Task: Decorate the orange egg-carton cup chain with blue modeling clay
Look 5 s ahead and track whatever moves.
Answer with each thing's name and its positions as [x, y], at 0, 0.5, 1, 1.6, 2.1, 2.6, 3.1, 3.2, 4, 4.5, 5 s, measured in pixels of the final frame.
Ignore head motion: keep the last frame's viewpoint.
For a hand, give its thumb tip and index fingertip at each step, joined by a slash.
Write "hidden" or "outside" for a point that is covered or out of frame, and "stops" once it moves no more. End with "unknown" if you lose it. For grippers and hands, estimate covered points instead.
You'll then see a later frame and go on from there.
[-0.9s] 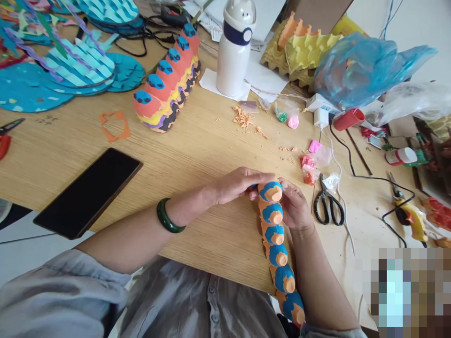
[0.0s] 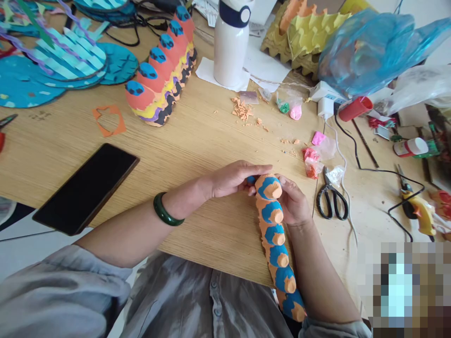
orange egg-carton cup chain with blue clay: [276, 246] [281, 243] [282, 243] [279, 240] [274, 240] [258, 225] [246, 222] [248, 223] [241, 220] [233, 223] [226, 226]
small lump of blue modeling clay: [251, 179] [252, 179] [252, 177] [251, 174] [249, 172] [248, 168] [246, 164] [246, 166] [247, 167] stops
left hand: [281, 169]/[260, 187] [278, 175]/[269, 184] [277, 181]/[270, 184] [276, 189]/[273, 182] [275, 185]/[273, 176] [275, 181]/[276, 166] [274, 172]/[274, 159] [274, 173]/[275, 165] [274, 171]/[274, 169] [274, 179]/[273, 174] [270, 191]/[275, 173]
right hand: [278, 177]/[272, 185] [277, 172]/[272, 176] [278, 170]/[270, 176] [275, 172]/[269, 174] [275, 168]/[269, 170] [280, 164]/[276, 168] [276, 173]/[272, 173] [275, 174]/[272, 177] [278, 172]/[276, 176] [277, 173]/[272, 178] [281, 174]/[273, 180]

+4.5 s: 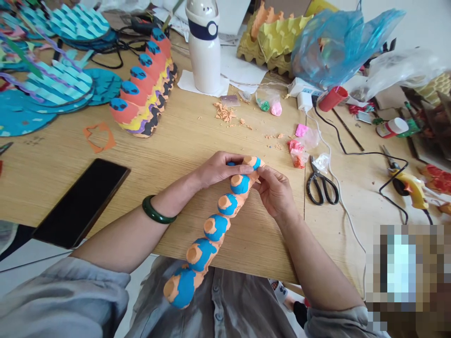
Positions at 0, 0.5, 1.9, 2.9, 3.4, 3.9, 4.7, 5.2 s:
orange egg-carton cup chain with blue clay: [223, 217] [216, 220] [214, 219] [232, 221] [245, 216] [248, 217] [234, 214] [276, 216]
left hand: [256, 170]/[258, 167] [254, 181]/[259, 166] [256, 185]/[257, 170] [254, 168]/[255, 164] [254, 165]/[253, 166] [257, 165]/[256, 159] [254, 164]/[248, 173] [252, 152]/[250, 161]

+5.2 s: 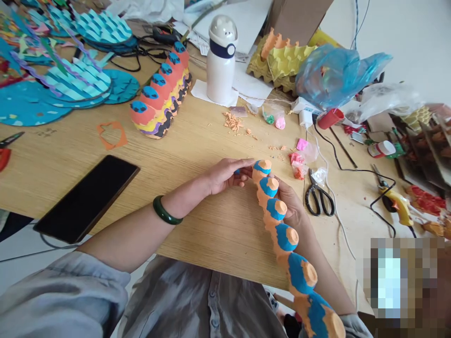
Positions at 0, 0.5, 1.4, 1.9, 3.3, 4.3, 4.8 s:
orange egg-carton cup chain with blue clay: [279, 223] [278, 230] [277, 222] [278, 220] [270, 197] stops
small lump of blue modeling clay: [237, 173] [241, 174] [242, 180] [241, 178] [256, 176] [262, 175] [262, 176]
left hand: [259, 162]/[256, 170] [263, 164]/[257, 176] [263, 171]/[255, 187] [264, 162]/[252, 183] [255, 144]/[277, 159] [267, 167]/[261, 173] [267, 171]/[260, 174]
right hand: [267, 173]/[267, 177] [272, 182]/[266, 177] [263, 193]/[258, 189] [264, 187]/[261, 185] [257, 180]/[257, 173] [266, 179]/[264, 178] [266, 179]/[264, 178]

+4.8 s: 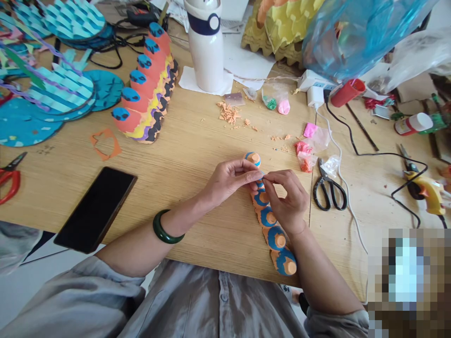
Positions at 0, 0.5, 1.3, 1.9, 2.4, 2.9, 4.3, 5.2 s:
orange egg-carton cup chain with blue clay: [265, 207] [265, 207] [265, 207] [265, 207] [265, 207] [258, 213] [253, 227] [265, 230]
small lump of blue modeling clay: [260, 177] [261, 178] hidden hidden hidden [232, 167] hidden [244, 174]
left hand: [264, 173]/[258, 174] [265, 174]/[260, 175] [266, 177]/[258, 175] [249, 162]/[248, 162] [235, 160]/[241, 157] [242, 157]/[242, 159] [256, 164]/[250, 173] [262, 179]/[259, 178]
right hand: [265, 180]/[262, 180] [261, 181]/[261, 179] [270, 179]/[267, 176] [273, 170]/[271, 168] [268, 168]/[267, 169] [266, 168]/[265, 167] [257, 168]/[247, 156] [270, 168]/[256, 174]

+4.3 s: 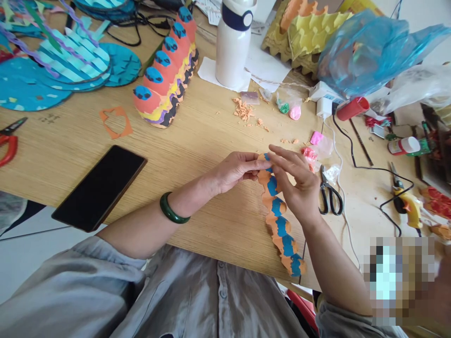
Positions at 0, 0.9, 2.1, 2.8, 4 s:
orange egg-carton cup chain with blue clay: [279, 217] [279, 224] [281, 230] [282, 229] [281, 225]
left hand: [277, 161]/[266, 170] [279, 177]/[272, 176] [281, 181]/[273, 181] [278, 173]/[269, 182] [279, 183]/[274, 177]
right hand: [275, 166]/[268, 152] [284, 168]/[268, 172] [285, 172]/[270, 174] stops

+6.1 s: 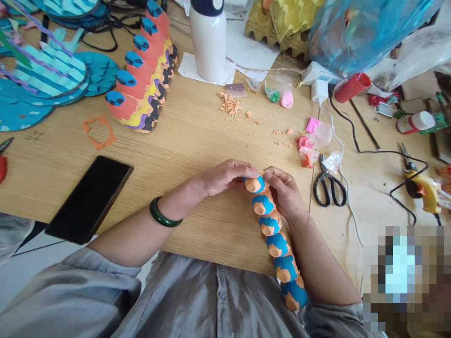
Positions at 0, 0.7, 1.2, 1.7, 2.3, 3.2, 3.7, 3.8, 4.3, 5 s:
orange egg-carton cup chain with blue clay: [273, 236] [274, 233] [283, 236] [278, 229] [277, 231] [272, 232] [270, 232] [269, 235] [267, 220] [268, 216]
small lump of blue modeling clay: [243, 178] [243, 177] [243, 177] [242, 176] hidden hidden hidden hidden hidden [241, 162]
left hand: [265, 173]/[252, 182] [265, 167]/[253, 179] [263, 174]/[262, 176] [264, 166]/[263, 171] [265, 174]/[255, 182] [263, 170]/[247, 176] [259, 171]/[250, 177] [260, 170]/[251, 177] [258, 159]/[254, 163] [244, 156]/[256, 140]
right hand: [262, 171]/[264, 183] [262, 174]/[262, 181] [277, 167]/[268, 171] unknown

